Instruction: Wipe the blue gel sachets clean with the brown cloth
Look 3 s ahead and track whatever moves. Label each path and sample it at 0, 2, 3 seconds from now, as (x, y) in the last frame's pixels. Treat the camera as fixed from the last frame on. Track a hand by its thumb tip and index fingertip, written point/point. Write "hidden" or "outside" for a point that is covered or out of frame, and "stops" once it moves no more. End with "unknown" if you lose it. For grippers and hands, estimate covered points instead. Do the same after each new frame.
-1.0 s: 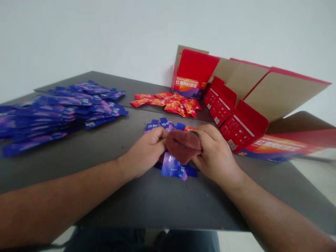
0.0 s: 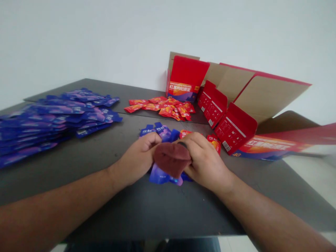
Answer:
brown cloth: (172, 158) (154, 192) (167, 163)
right hand: (174, 158)/(172, 151) (165, 175)/(162, 169) (175, 162)/(172, 158)

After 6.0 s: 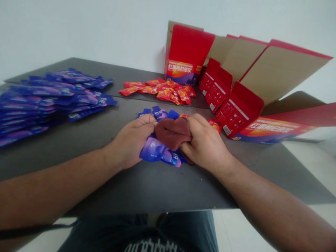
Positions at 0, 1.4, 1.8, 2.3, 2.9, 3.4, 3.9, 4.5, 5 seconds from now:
brown cloth: (173, 133) (176, 128) (178, 127) (186, 123) (178, 129) (172, 141) (179, 129) (166, 151) (169, 143)
blue gel sachet: (157, 141) hidden (161, 138) (167, 139) (168, 143) (167, 141) (167, 142) (165, 130) (164, 127)
right hand: (181, 137)/(179, 133) (181, 136)/(180, 131) (180, 135)/(178, 126) (184, 128)/(185, 120) (183, 137)/(184, 135) (182, 141)/(184, 138) (184, 138)/(185, 136) (178, 148)/(174, 144) (178, 147)/(173, 143)

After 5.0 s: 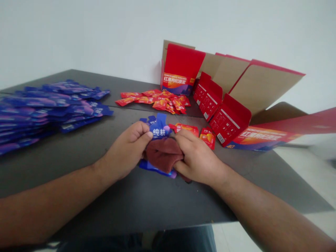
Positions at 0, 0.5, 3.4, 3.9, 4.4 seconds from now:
brown cloth: (164, 154) (158, 170) (160, 159) (163, 153) (165, 150)

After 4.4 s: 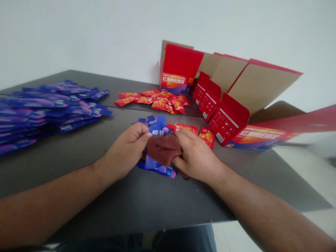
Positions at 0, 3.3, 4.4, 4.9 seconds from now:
brown cloth: (164, 149) (176, 135) (184, 146) (186, 143)
blue gel sachet: (157, 139) (160, 154) (152, 154) (160, 150)
left hand: (153, 136)/(149, 139) (159, 143)/(153, 147) (164, 143)/(168, 154) (158, 140)/(151, 148)
right hand: (174, 153)/(170, 148) (178, 142)/(176, 134) (178, 148)/(177, 148) (179, 139)/(177, 135)

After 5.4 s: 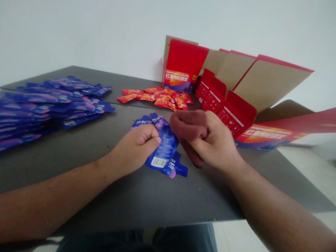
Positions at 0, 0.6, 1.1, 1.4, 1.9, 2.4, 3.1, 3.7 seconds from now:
brown cloth: (189, 128) (177, 140) (172, 146) (171, 147) (168, 153) (169, 153) (162, 168) (164, 162)
blue gel sachet: (165, 148) (163, 148) (164, 143) (163, 142) (165, 137) stops
left hand: (162, 138)/(155, 146) (163, 139)/(157, 146) (163, 137)/(156, 145) (160, 135)/(153, 143) (162, 137)/(154, 144) (157, 132)/(153, 140) stops
right hand: (184, 139)/(186, 136) (183, 145)/(185, 144) (179, 150)/(178, 149) (177, 152)/(174, 149) (177, 152)/(174, 148) (175, 155)/(169, 148) (171, 160)/(165, 152) (172, 160)/(166, 152)

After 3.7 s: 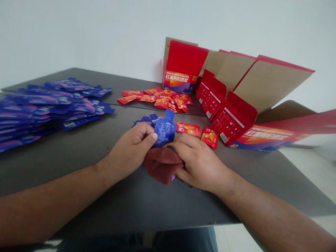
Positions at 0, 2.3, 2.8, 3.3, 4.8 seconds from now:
brown cloth: (163, 164) (171, 149) (180, 137) (167, 158) (182, 137)
blue gel sachet: (163, 137) (164, 148) (162, 155) (164, 143) (162, 156)
left hand: (157, 134)/(152, 142) (164, 144)/(161, 146) (163, 145)/(157, 151) (163, 141)/(155, 147) (166, 144)/(164, 148)
right hand: (171, 161)/(165, 154) (181, 152)/(181, 150) (182, 142)/(181, 134) (177, 158)/(175, 156) (183, 145)/(186, 143)

